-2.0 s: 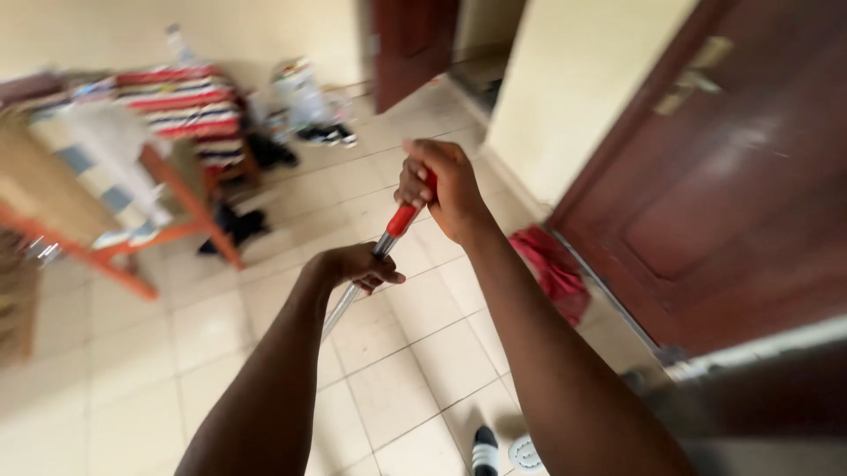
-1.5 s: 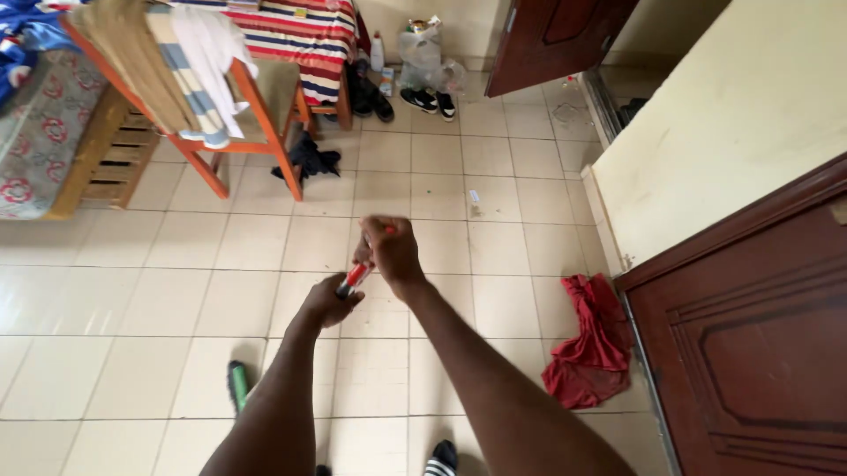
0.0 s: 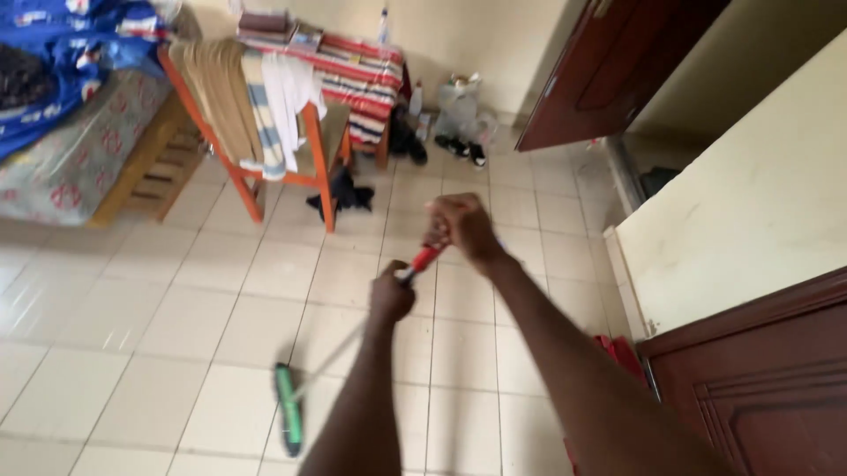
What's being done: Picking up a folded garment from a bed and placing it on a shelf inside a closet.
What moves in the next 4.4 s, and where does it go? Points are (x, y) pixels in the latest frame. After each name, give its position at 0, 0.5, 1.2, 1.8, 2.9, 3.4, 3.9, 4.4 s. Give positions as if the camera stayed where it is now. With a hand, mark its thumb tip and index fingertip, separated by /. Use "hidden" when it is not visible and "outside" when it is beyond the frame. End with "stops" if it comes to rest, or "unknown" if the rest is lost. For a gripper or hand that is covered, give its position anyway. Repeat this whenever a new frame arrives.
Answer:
green broom with red grip: (357, 331) (411, 205) (320, 229) (477, 122) (270, 151) (360, 141) (386, 97) (331, 177)
left hand: (408, 283)/(406, 266) (435, 214)/(437, 216) (340, 234)/(319, 233) (482, 138)/(475, 146) (313, 165)/(306, 162) (415, 154)/(409, 156) (406, 121)/(399, 135) (376, 185)/(370, 189)
right hand: (430, 203)/(446, 225) (370, 124)/(391, 149) (328, 158)/(332, 176) (492, 32)/(509, 48) (312, 76)/(316, 95) (424, 64)/(417, 77) (384, 8)/(392, 26) (379, 93)/(384, 110)

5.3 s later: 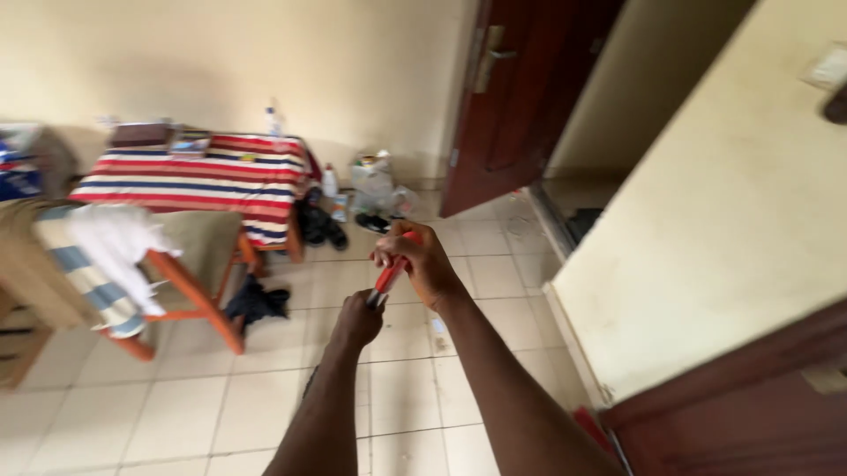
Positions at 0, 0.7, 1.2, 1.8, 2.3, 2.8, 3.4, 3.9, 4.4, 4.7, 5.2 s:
green broom with red grip: (376, 297) (359, 313) (422, 263) (435, 296) (531, 267) (429, 446) (490, 395) (441, 418) outside outside (495, 451)
left hand: (383, 299)/(377, 305) (383, 317)/(385, 323) (443, 267)/(434, 286) (433, 295)/(420, 299) (511, 267)/(505, 279) (406, 414)/(404, 430) (465, 374)/(465, 375) (422, 366)/(420, 377) outside outside (459, 408)/(464, 427)
right hand: (375, 243)/(392, 256) (368, 255)/(388, 275) (422, 197)/(437, 214) (462, 240)/(473, 249) (571, 211)/(598, 211) (451, 385)/(465, 381) (516, 324)/(549, 333) (440, 354)/(459, 360) outside outside (531, 408)/(563, 395)

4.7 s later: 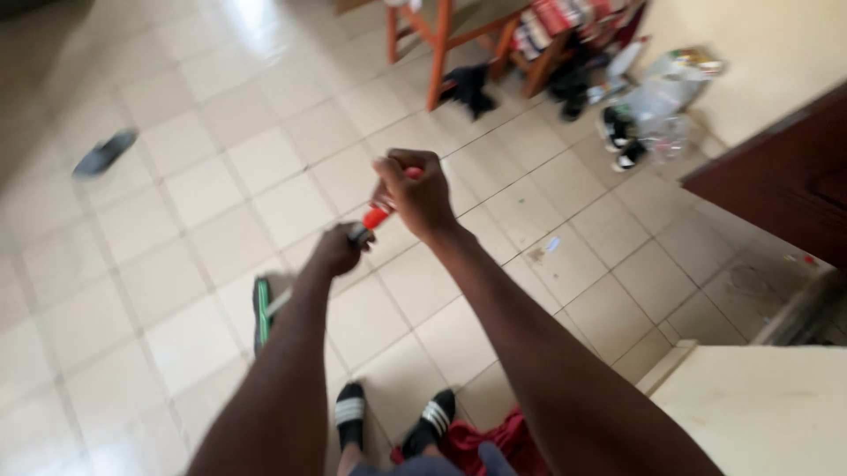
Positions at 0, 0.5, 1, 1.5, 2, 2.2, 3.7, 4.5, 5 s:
green broom with red grip: (355, 234) (472, 203) (403, 234) (526, 199) (477, 206) (446, 220) (739, 214) outside outside
left hand: (357, 242)/(368, 241) (482, 206)/(470, 226) (414, 231)/(411, 249) (536, 197)/(534, 216) (500, 210)/(490, 231) (463, 223)/(455, 242) (717, 224)/(691, 240) outside outside
right hand: (376, 160)/(395, 189) (522, 100)/(549, 136) (427, 139)/(450, 167) (568, 95)/(598, 118) (497, 89)/(521, 121) (479, 120)/(504, 154) outside outside outside

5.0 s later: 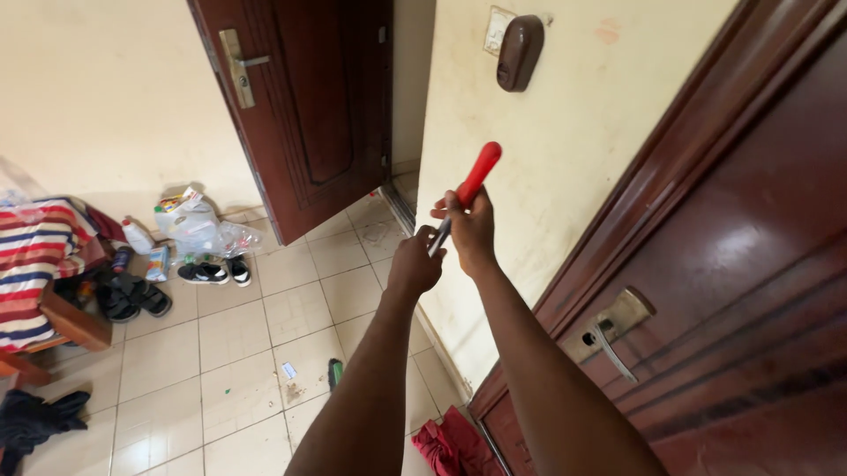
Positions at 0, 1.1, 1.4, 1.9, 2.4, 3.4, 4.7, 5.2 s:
green broom with red grip: (437, 242) (438, 238) (454, 248) (467, 260) (451, 291) (451, 291) hidden hidden
left hand: (444, 252)/(433, 234) (240, 253)/(228, 258) (230, 272)/(222, 278) (265, 271)/(259, 278) (265, 304)/(262, 309) outside unknown
right hand: (448, 192)/(453, 192) (480, 157)/(483, 156) (491, 165)/(495, 164) (502, 188)/(510, 195) (486, 251)/(503, 247) (215, 399)/(198, 406) outside outside

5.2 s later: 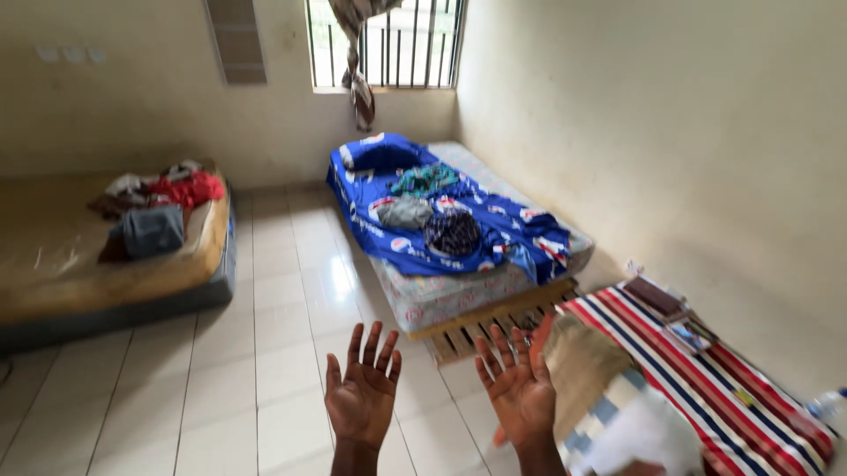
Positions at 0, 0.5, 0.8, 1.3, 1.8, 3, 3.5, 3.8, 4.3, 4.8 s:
folded gray garment: (151, 230) (151, 230) (151, 230) (151, 230) (151, 230) (151, 230) (151, 230) (151, 230) (151, 230) (218, 226)
left hand: (330, 352)/(362, 323) (323, 242)/(346, 229) (328, 206)/(343, 196) (311, 185)/(320, 175) (250, 142)/(262, 137) (167, 101)/(174, 98) (145, 113)/(154, 115) (166, 126)/(170, 136) (193, 154)/(186, 154) (199, 161)/(192, 157)
right hand: (542, 350)/(516, 328) (485, 251)/(466, 237) (459, 208)/(442, 198) (418, 179)/(403, 176) (360, 139)/(347, 137) (254, 95)/(243, 96) (226, 89)/(218, 93) (218, 92)/(210, 97) (223, 99)/(217, 107) (239, 108)/(234, 117)

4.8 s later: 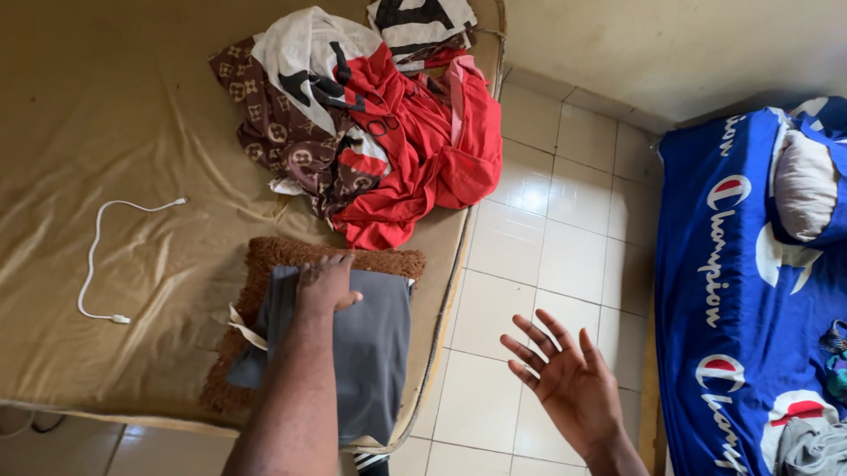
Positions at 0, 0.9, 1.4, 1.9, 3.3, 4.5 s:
folded gray garment: (347, 352) (308, 367) (176, 341) outside hidden hidden
left hand: (360, 298)/(349, 252) (302, 392)/(265, 346) outside unknown
right hand: (584, 324)/(536, 309) (582, 343)/(528, 324) (584, 310)/(505, 296) outside unknown

